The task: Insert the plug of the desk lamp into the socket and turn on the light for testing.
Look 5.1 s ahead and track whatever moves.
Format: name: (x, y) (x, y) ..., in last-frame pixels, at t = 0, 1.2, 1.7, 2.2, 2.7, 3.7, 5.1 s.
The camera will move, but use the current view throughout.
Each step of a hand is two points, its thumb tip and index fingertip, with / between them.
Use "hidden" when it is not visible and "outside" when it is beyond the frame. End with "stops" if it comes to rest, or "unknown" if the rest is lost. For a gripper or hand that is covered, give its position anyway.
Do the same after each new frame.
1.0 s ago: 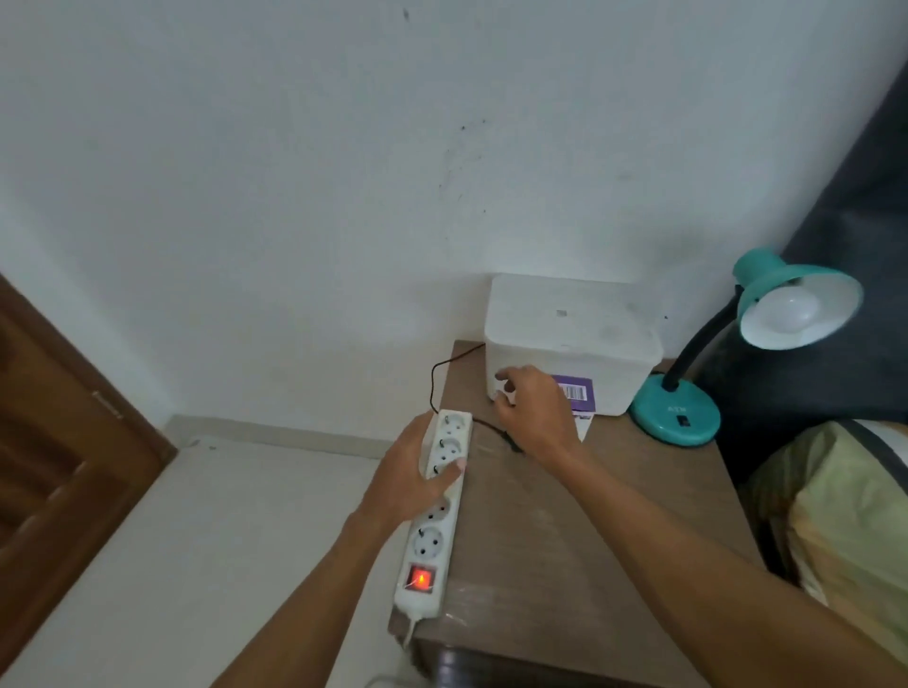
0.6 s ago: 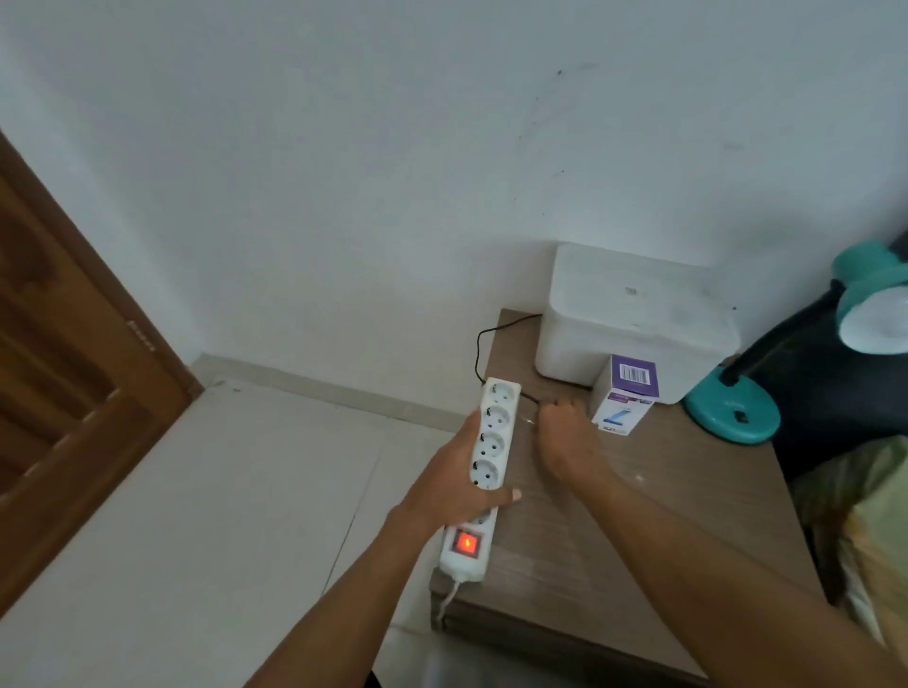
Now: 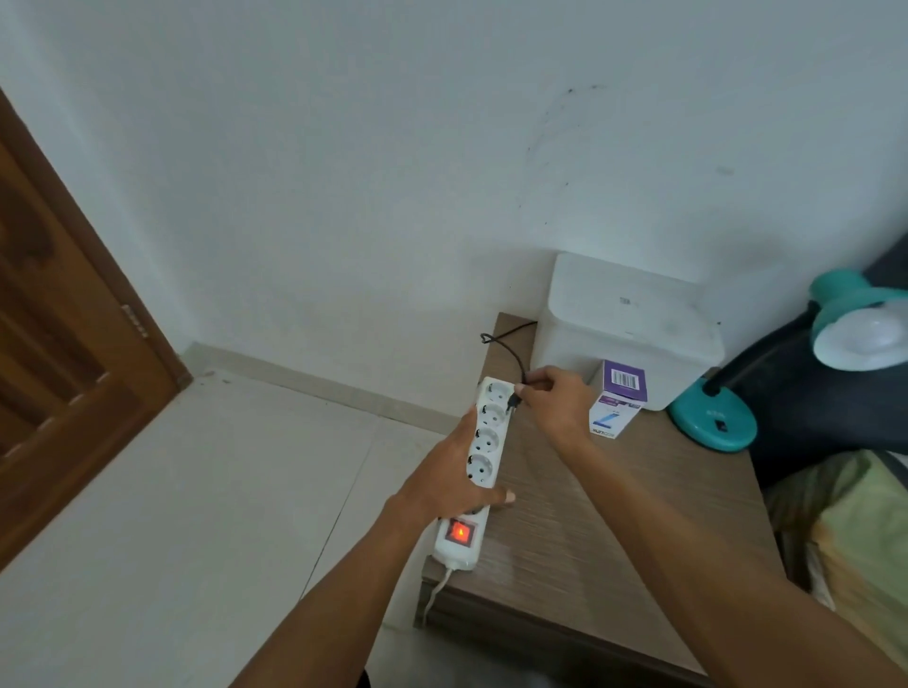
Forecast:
black lamp plug with cord: (514, 401) (492, 415) stops
left hand: (519, 498)/(491, 405) (521, 494)/(487, 406) (519, 495)/(488, 404) (515, 491)/(483, 413) (665, 512)/(657, 455) (709, 441)/(698, 411) (708, 442)/(694, 416)
right hand: (520, 385)/(524, 378) (496, 408)/(498, 403) (495, 412)/(493, 416) (537, 442)/(537, 432) (709, 512)/(706, 507) (723, 449)/(723, 430) (724, 445)/(726, 428)

